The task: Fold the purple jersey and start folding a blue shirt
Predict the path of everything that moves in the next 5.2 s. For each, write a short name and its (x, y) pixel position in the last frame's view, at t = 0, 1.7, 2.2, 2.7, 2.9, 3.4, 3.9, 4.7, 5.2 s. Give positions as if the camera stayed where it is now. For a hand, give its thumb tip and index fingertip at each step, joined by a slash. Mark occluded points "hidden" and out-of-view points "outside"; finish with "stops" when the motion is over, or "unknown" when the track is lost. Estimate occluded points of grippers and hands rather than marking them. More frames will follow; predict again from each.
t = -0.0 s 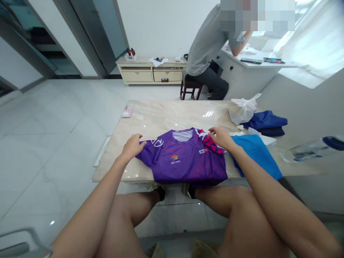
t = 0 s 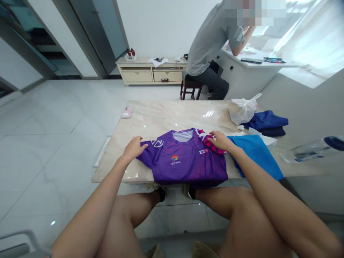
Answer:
purple jersey: (184, 158) (175, 157) (173, 159) (171, 161) (171, 160) (172, 163) stops
left hand: (148, 144)/(143, 139) (125, 147)/(116, 145) unknown
right hand: (207, 136)/(209, 133) (213, 143)/(216, 144) unknown

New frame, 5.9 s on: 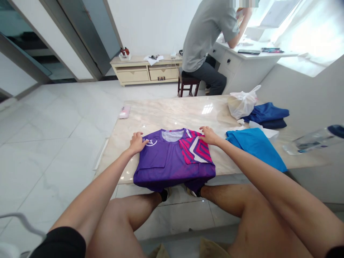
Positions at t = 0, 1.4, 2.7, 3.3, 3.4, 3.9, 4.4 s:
purple jersey: (174, 158) (171, 143) (171, 149) stops
left hand: (148, 140)/(143, 134) (145, 107)/(145, 105) (144, 163)/(148, 162) (159, 167)/(155, 153) (158, 168)/(155, 153) (155, 161)/(151, 151) (144, 158)/(139, 163)
right hand: (199, 137)/(199, 130) (192, 99)/(192, 100) (202, 153)/(200, 152) (204, 158)/(206, 157) (209, 157)/(209, 158) (215, 155)/(214, 154) (205, 149)/(211, 153)

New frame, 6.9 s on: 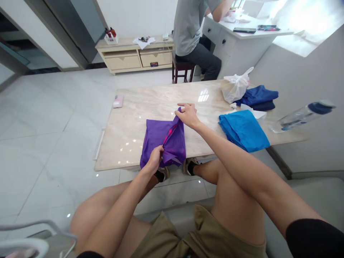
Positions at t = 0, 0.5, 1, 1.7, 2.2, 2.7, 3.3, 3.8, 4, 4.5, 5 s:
purple jersey: (164, 140) (163, 143) (158, 144) (159, 144) (164, 142) (166, 143) (166, 142) (165, 141) (165, 141) (166, 141) (166, 146)
left hand: (164, 150)/(162, 151) (157, 152)/(155, 154) (138, 151)/(140, 153) (144, 150)/(140, 152) (156, 154)/(153, 152) (148, 150)/(146, 148) (153, 156)/(159, 136) (152, 156)/(157, 134) (157, 146)/(155, 133) (153, 145)/(149, 145) (149, 155)/(143, 155)
right hand: (175, 112)/(177, 116) (158, 123)/(157, 122) (152, 121)/(150, 116) (177, 142)/(176, 139) (175, 141)/(170, 132) (179, 135)/(174, 131) (182, 160)/(181, 160) (183, 161)/(179, 159) (180, 158)/(180, 153) (176, 133)/(181, 133) (183, 141)/(188, 140)

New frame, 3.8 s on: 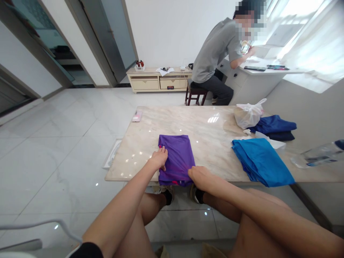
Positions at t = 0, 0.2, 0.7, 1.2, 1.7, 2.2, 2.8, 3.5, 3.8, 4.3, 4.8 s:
purple jersey: (176, 159) (177, 159) (177, 159) (178, 165) (178, 163) (178, 163) (179, 165) (180, 163) (180, 164) (184, 159) (181, 144)
left hand: (162, 173)/(169, 151) (168, 163)/(168, 149) (164, 161)/(160, 161) (160, 171)/(154, 171) (170, 144)/(165, 146) (169, 139)/(168, 138) (175, 156)/(174, 146) (169, 155)/(164, 159) (176, 155)/(172, 157) (178, 146)/(176, 148) (170, 135)/(168, 135)
right hand: (195, 183)/(190, 180) (192, 180)/(191, 175) (188, 152)/(193, 153) (195, 161)/(200, 161) (190, 145)/(190, 143) (196, 142)/(195, 144) (185, 147)/(184, 139) (191, 158)/(196, 160) (188, 160)/(195, 163) (194, 145)/(195, 148) (196, 133)/(195, 132)

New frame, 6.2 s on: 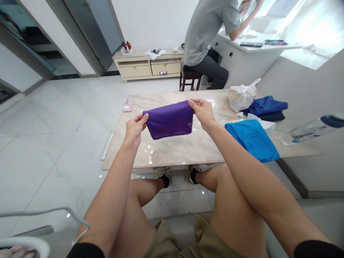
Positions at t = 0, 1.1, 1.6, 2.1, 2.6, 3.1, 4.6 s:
purple jersey: (170, 120) (170, 132) (173, 146) (174, 146) (180, 151) (180, 154) (121, 149)
left hand: (151, 112)/(146, 115) (154, 122)/(148, 124) (157, 143)/(150, 150) (163, 149)/(155, 155) (165, 146)/(162, 146) (171, 148)/(165, 151) (169, 148)/(168, 143)
right hand: (186, 100)/(188, 103) (185, 118)/(190, 119) (191, 139)/(195, 142) (188, 144)/(196, 146) (198, 153)/(206, 152) (196, 145)/(204, 150) (193, 143)/(196, 144)

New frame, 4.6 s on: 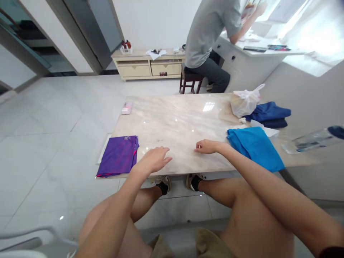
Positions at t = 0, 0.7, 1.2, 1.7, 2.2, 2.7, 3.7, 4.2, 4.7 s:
bright blue shirt: (255, 148) (255, 148) (250, 146) (246, 144) (200, 133) (176, 141) (172, 140) (179, 135) (186, 132)
left hand: (170, 157)/(168, 150) (215, 162)/(209, 157) (224, 170)/(218, 165) (229, 167)/(222, 161) (190, 142)/(185, 123) (166, 137)/(167, 138) unknown
right hand: (194, 150)/(197, 150) (211, 153)/(212, 157) (241, 143)/(251, 138) (270, 132)/(264, 133) (222, 114)/(213, 114) (195, 125)/(186, 125) (196, 138)/(194, 131) (198, 109)/(200, 118) (222, 110)/(220, 118)

